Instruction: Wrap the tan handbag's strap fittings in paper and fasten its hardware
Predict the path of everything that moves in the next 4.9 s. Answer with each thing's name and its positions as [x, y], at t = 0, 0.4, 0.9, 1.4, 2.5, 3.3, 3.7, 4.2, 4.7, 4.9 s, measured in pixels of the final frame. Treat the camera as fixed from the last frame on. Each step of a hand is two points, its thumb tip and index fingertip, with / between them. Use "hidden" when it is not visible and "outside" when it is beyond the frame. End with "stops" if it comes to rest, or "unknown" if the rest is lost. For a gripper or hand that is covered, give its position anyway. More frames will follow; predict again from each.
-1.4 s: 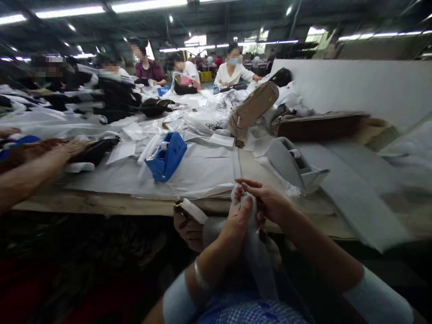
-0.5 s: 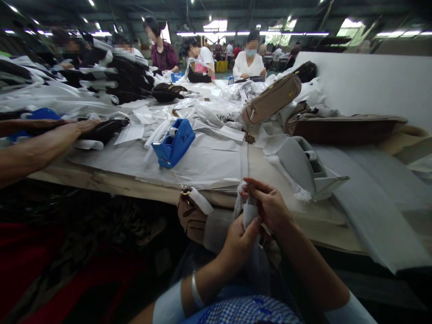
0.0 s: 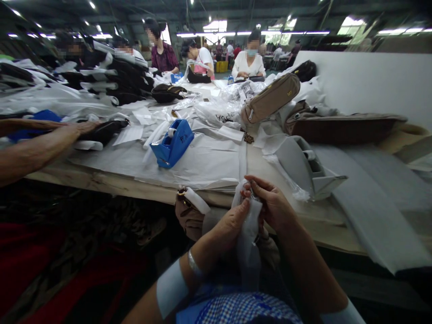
tan handbag with white paper band: [219, 229] [218, 227] [219, 224] [225, 221] [220, 226] [226, 235] [231, 245] [246, 173] [247, 178] [237, 178]
left hand: [246, 197]/[262, 210] [257, 219]/[256, 214] [252, 208]/[262, 211] unknown
right hand: [250, 182]/[247, 177] [252, 184]/[250, 178] [255, 181]/[249, 177] [254, 183]/[250, 179] [259, 237]/[257, 220] [278, 227]/[272, 208] [271, 231]/[274, 219] [307, 123]/[302, 122] unknown

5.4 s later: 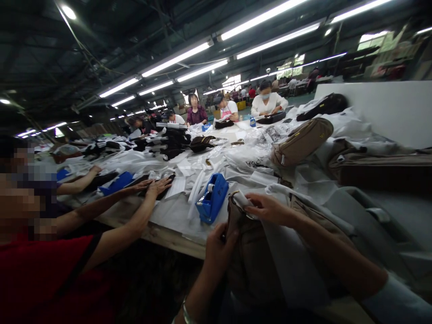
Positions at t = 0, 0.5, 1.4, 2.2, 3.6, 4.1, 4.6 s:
tan handbag with white paper band: [287, 252] [298, 265] [304, 268] [300, 261] [302, 263] [308, 263] [308, 264]
left hand: [234, 228]/[234, 228] [235, 210]/[239, 210] [256, 230]/[248, 217] [257, 223]/[257, 210] [270, 223]/[261, 215] [275, 215]/[267, 214] [264, 203]/[261, 213]
right hand: [244, 209]/[241, 205] [251, 214]/[242, 203] [264, 220]/[248, 216] [264, 227]/[262, 229] [270, 220]/[268, 223] [270, 219]/[266, 220] [265, 221]/[257, 217]

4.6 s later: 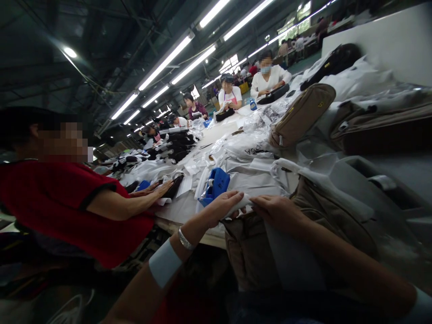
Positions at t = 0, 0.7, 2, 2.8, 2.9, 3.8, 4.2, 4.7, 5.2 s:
tan handbag with white paper band: [294, 241] [289, 240] [275, 237] [274, 242] [272, 237] [282, 238] [282, 239] [288, 239] [288, 239]
left hand: [246, 191]/[249, 200] [231, 208]/[239, 203] [243, 218]/[242, 210] [233, 217]/[234, 210] [226, 213]/[228, 205] [229, 217]/[236, 215] [225, 210]/[228, 211] [251, 207]/[244, 202] unknown
right hand: [254, 206]/[249, 204] [258, 197]/[260, 200] [237, 207]/[237, 202] [244, 202]/[232, 198] [244, 203]/[231, 200] [251, 204]/[238, 193] [250, 203]/[252, 205] [253, 204]/[253, 204] [250, 204]/[250, 206]

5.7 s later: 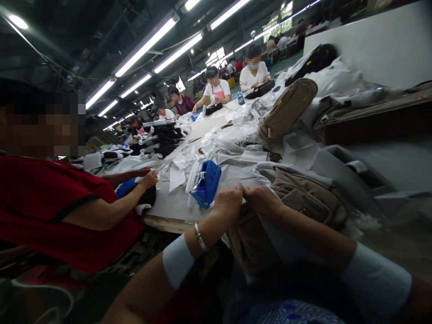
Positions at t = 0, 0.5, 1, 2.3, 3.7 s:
tan handbag with white paper band: [280, 221] [280, 224] [279, 221] [269, 224] [270, 228]
left hand: [234, 194]/[237, 190] [241, 203]/[242, 199] [223, 192]/[225, 186] [233, 202]/[230, 188] [232, 199]/[237, 197]
right hand: [247, 195]/[240, 195] [245, 194]/[241, 194] [241, 191]/[245, 191] [238, 191]/[231, 180] unknown

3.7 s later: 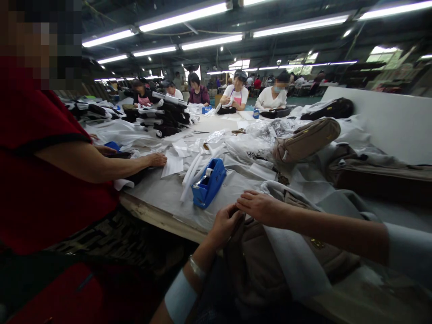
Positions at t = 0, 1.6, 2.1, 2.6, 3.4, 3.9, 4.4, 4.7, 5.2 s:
tan handbag with white paper band: [283, 257] [262, 239] [310, 202] [409, 161] [412, 157] [420, 165] stops
tan handbag with gold logo: [307, 140] [307, 140] [307, 140] [307, 140] [307, 130] [375, 78] [309, 236] [308, 234] [332, 188]

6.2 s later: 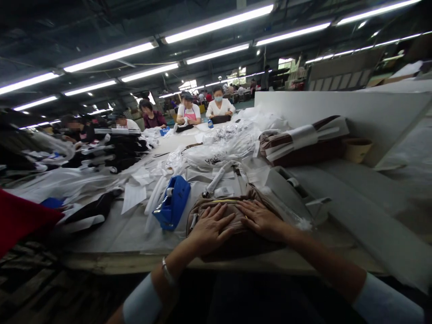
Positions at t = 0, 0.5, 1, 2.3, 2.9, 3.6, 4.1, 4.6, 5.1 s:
small charm with metal clasp: hidden hidden hidden [235, 170] [236, 178] [237, 194] [232, 191] [234, 191] [235, 192]
left hand: [235, 233]/[238, 217] [242, 231]/[242, 211] [239, 231]/[240, 212] [239, 231]/[240, 214] [239, 229]/[240, 215] [240, 184]/[239, 184] [230, 182]/[233, 185] [232, 185]/[233, 181] [233, 190]/[233, 186]
right hand: [240, 221]/[234, 207] [250, 206]/[243, 203] [251, 179]/[253, 178] [234, 173]/[236, 170] unknown

